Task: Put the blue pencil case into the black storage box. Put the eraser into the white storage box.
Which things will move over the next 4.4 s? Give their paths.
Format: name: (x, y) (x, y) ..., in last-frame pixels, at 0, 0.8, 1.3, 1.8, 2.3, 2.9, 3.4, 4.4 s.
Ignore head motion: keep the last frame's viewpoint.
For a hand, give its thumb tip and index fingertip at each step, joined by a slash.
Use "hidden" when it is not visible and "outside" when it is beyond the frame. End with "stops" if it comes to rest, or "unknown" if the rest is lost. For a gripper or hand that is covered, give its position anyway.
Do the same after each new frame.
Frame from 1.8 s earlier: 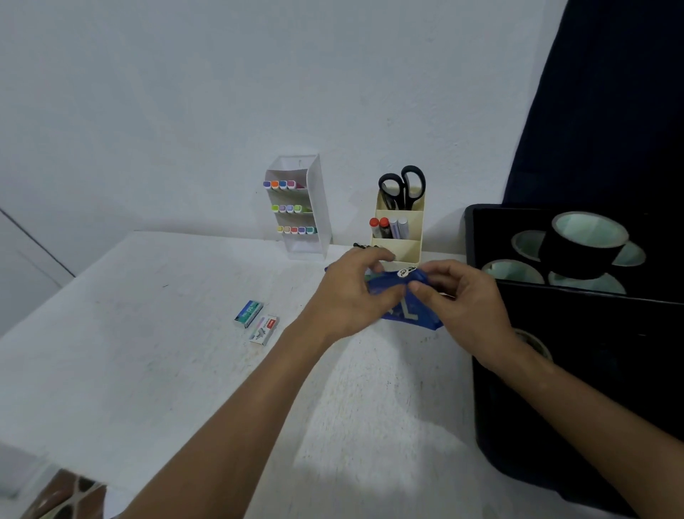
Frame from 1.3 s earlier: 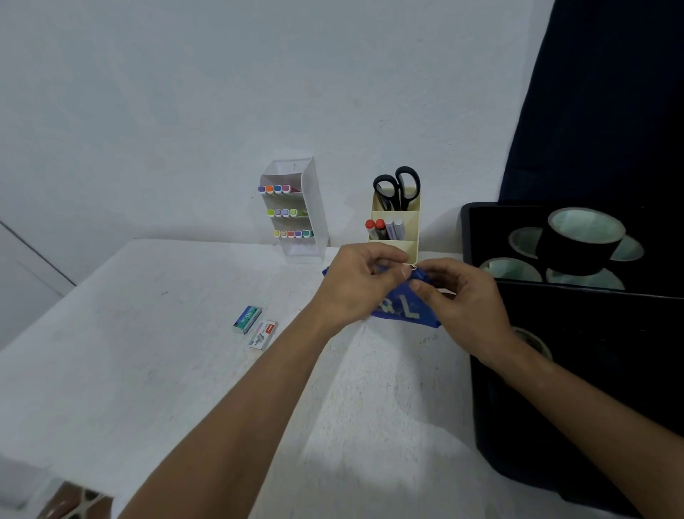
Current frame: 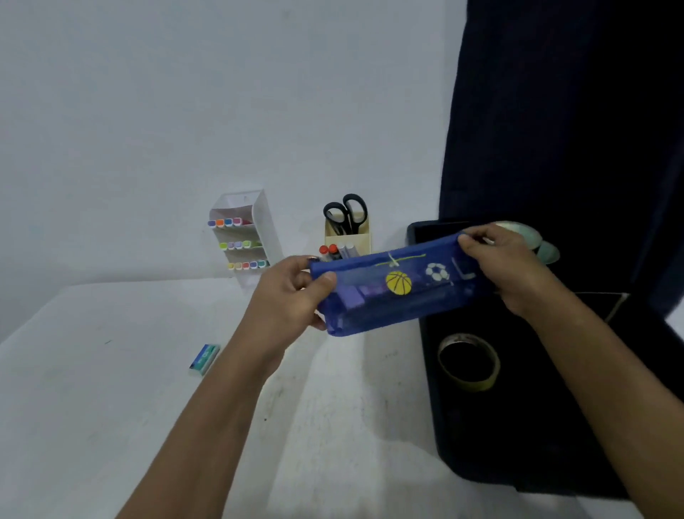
blue pencil case: (400, 285) (568, 389) (551, 396) (541, 395) (545, 401) (532, 390) stops
white eraser with red label: (223, 373) (223, 373) (223, 373) (223, 373) (223, 373) (223, 373) (223, 373) (240, 353)
left hand: (330, 274)/(329, 261) (516, 395)/(506, 383) (501, 413)/(491, 398) (536, 450)/(509, 407) (528, 446)/(516, 402) (315, 301)/(323, 285) (187, 373)/(202, 333) (213, 369)/(194, 352)
right hand: (459, 235)/(456, 238) (612, 346)/(612, 326) (586, 358)/(595, 334) (542, 415)/(571, 356) (541, 390)/(538, 359) (349, 305)/(347, 284) (204, 392)/(212, 354) (217, 364)/(242, 340)

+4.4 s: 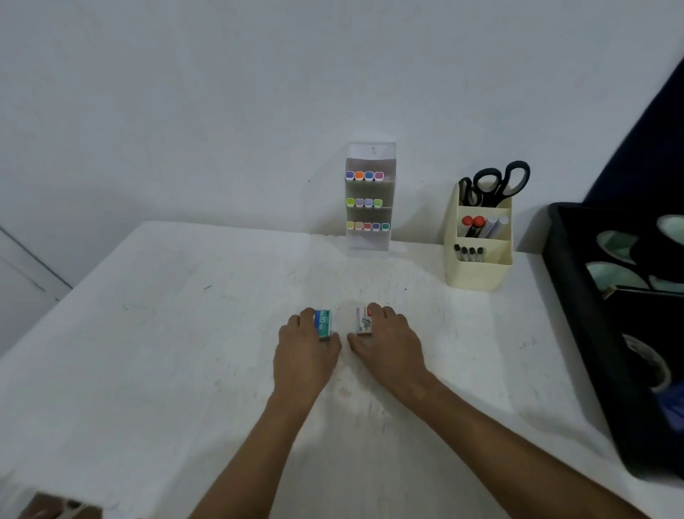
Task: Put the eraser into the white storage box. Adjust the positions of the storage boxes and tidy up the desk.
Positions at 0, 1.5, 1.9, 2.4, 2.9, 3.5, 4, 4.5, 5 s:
blue-green eraser: (323, 323) (363, 247) (363, 246) (365, 246) (362, 244) (364, 245) (368, 238) stops
white eraser with red label: (364, 320) (372, 244) (372, 243) (373, 243) (371, 241) (373, 241) (377, 238) hidden hidden
left hand: (337, 332)/(313, 311) (361, 246)/(361, 240) (352, 242)/(359, 237) (357, 249)/(360, 235) (355, 260)/(356, 234) (360, 260)/(358, 236) (365, 235)/(356, 228) (400, 212)/(332, 188) (399, 209)/(355, 199)
right hand: (347, 328)/(365, 307) (376, 252)/(376, 239) (378, 248)/(373, 243) (379, 247)/(375, 244) (375, 260)/(376, 233) (372, 264)/(373, 238) (406, 234)/(397, 219) (510, 218)/(515, 222) (502, 237)/(486, 229)

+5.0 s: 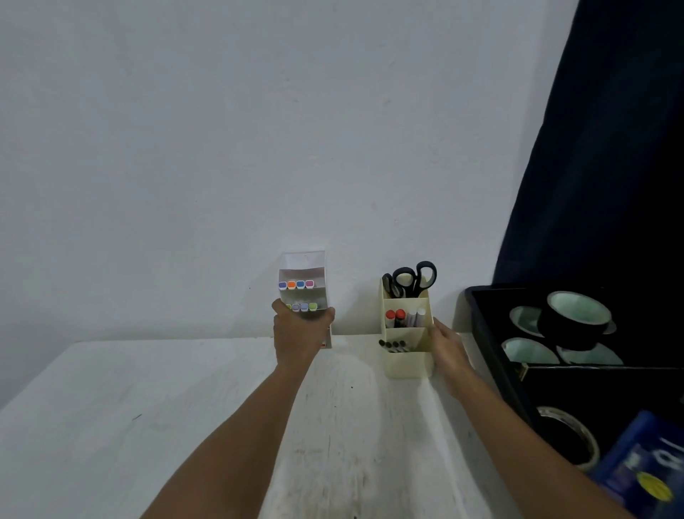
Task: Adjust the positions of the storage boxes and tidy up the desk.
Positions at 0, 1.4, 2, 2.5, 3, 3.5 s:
white marker organizer: (305, 296) (328, 300) (336, 309) stops
cream pen and scissors organizer: (407, 329) (378, 330) (383, 341) stops
black storage box: (588, 385) (588, 385) (588, 385) (528, 377) (513, 371) (470, 370)
left hand: (334, 309)/(293, 303) (337, 312)/(296, 301) (574, 403)/(526, 369) (622, 482)/(566, 434) (551, 478)/(526, 443) (473, 469)/(451, 423)
right hand: (429, 325)/(415, 320) (405, 323)/(413, 314) (660, 422)/(639, 385) outside outside outside

